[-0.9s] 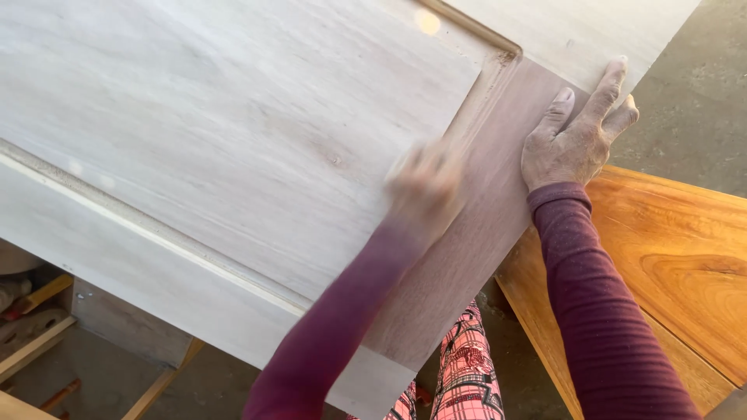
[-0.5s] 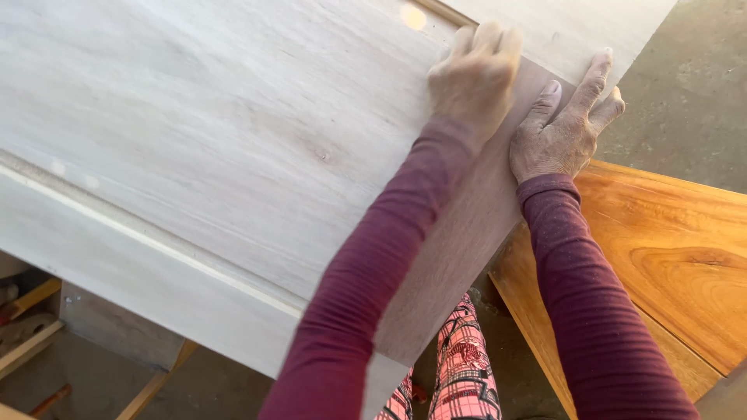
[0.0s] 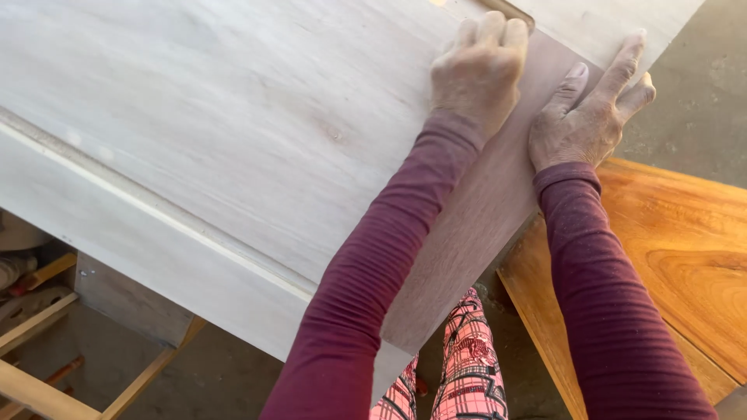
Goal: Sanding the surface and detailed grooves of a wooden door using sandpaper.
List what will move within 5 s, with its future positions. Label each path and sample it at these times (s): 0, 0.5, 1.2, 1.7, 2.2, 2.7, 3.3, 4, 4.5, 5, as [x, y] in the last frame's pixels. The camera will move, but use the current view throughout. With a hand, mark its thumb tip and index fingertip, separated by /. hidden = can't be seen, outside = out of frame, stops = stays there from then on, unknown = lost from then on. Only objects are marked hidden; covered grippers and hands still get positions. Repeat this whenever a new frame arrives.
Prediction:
small folded piece of sandpaper: hidden hidden [420, 100] [445, 68] [450, 56] [438, 69] [460, 35] [423, 125] [437, 93] [458, 41]
left hand: [490, 56]/[501, 55] [475, 98]/[475, 88] [482, 108]/[479, 112] [499, 84]/[501, 84] [504, 71]/[508, 68] [492, 88]/[495, 84] [517, 59]/[518, 54] [472, 127]/[476, 118] [484, 105]/[488, 105] [511, 65]/[513, 61]
right hand: [588, 79]/[649, 43] [589, 80]/[648, 40] [594, 82]/[650, 45] [597, 85]/[648, 48] [594, 79]/[645, 41] [601, 72]/[653, 32] [606, 71]/[660, 33] [602, 70]/[660, 33] [600, 69]/[655, 33] [596, 67]/[650, 31]

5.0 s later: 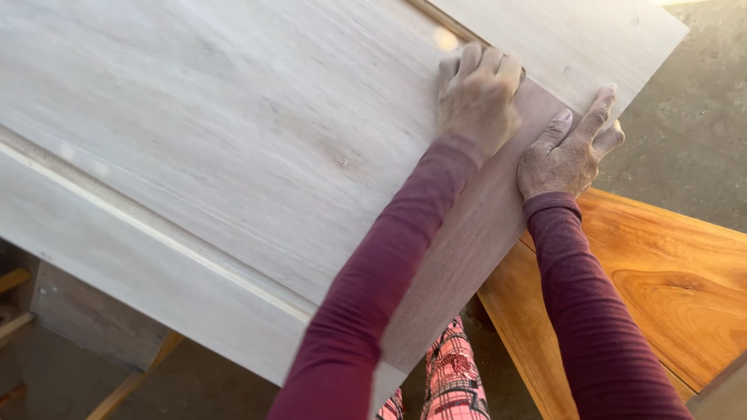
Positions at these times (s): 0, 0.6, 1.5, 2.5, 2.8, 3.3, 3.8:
small folded piece of sandpaper: [449, 70] [412, 157] [432, 303] outside outside outside outside
left hand: [497, 99]/[499, 97] [449, 174]/[455, 163] [474, 298]/[471, 288] outside outside outside outside
right hand: [572, 110]/[620, 85] [576, 123]/[620, 93] [616, 157]/[670, 131] [633, 294]/[616, 255] outside outside outside

